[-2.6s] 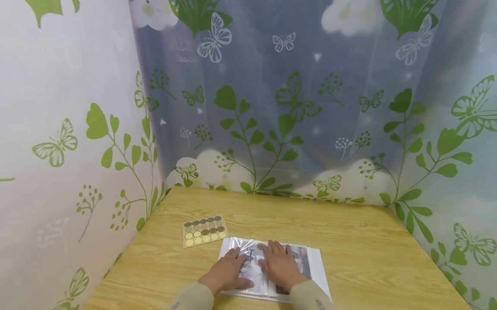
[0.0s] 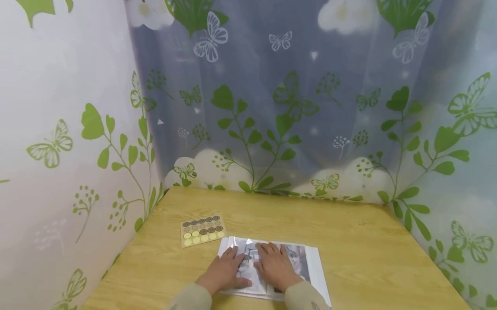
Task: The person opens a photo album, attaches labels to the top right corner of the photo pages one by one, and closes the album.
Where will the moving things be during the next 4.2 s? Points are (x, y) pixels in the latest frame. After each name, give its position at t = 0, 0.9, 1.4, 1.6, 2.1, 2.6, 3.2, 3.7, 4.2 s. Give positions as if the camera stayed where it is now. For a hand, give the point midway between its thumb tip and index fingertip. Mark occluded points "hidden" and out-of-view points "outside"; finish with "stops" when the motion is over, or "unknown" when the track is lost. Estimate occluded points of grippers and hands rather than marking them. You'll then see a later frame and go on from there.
right hand: (256, 249) (257, 249) (260, 251) (261, 251) (268, 252) (276, 250) (287, 250) (295, 249) (298, 252)

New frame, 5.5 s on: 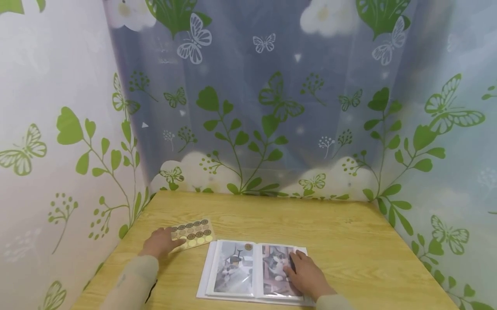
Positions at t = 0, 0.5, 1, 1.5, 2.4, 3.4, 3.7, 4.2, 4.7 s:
sheet of round stickers: (191, 234) (191, 235) (191, 236) (191, 235) (193, 231) (212, 221) (223, 223) (236, 226) (248, 230)
round brown sticker: (191, 237) (191, 237) (191, 237) (191, 237) (191, 233) (209, 222) (221, 224) (233, 228) (245, 230)
left hand: (182, 231) (178, 228) (178, 229) (178, 230) (183, 232) (203, 226) (214, 228) (227, 230) (238, 234)

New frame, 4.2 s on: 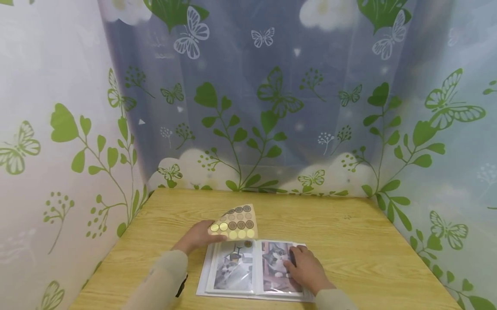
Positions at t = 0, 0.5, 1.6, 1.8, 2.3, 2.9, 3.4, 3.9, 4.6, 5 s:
sheet of round stickers: (235, 224) (247, 227) (270, 234) (271, 232) (272, 228) (272, 224) (268, 225) (264, 227) (261, 227) (262, 232)
round brown sticker: (232, 226) (244, 228) (262, 234) (264, 232) (266, 228) (266, 221) (262, 219) (260, 222) (262, 226) hidden
left hand: (226, 228) (238, 231) (245, 226) (246, 228) (252, 236) (254, 229) (250, 218) (253, 222) (255, 226) (260, 229)
right hand: (287, 249) (285, 239) (283, 232) (284, 230) (284, 226) (284, 227) (278, 236) (275, 241) (269, 226) (264, 230)

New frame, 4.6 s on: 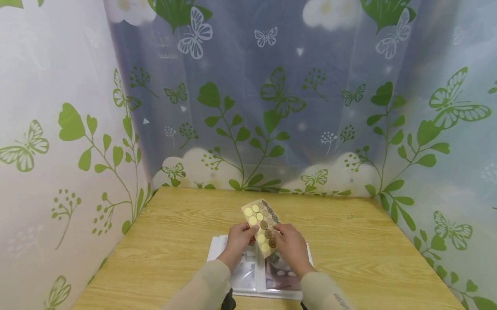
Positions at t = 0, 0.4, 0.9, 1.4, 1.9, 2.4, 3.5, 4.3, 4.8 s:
sheet of round stickers: (263, 226) (264, 231) (263, 234) (263, 236) (262, 236) (262, 236) (266, 237) (265, 241) (247, 231)
round brown sticker: (264, 225) hidden hidden hidden hidden hidden (272, 234) (283, 234) (290, 235)
left hand: (258, 225) (262, 227) (264, 230) (265, 232) (265, 232) (264, 232) (264, 233) (258, 231) (239, 222)
right hand: (272, 225) (266, 228) (266, 231) (268, 232) (268, 231) (266, 231) (270, 231) (281, 229) (289, 231)

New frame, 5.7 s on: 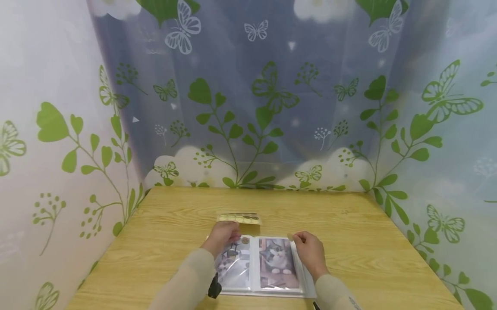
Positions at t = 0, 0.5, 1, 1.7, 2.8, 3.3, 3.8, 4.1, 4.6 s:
left hand: (239, 222) (246, 231) (254, 257) (253, 258) (253, 257) (259, 257) stops
right hand: (292, 233) (292, 232) (292, 233) (286, 233) (280, 246) (279, 242) (276, 242) (275, 242) (277, 246)

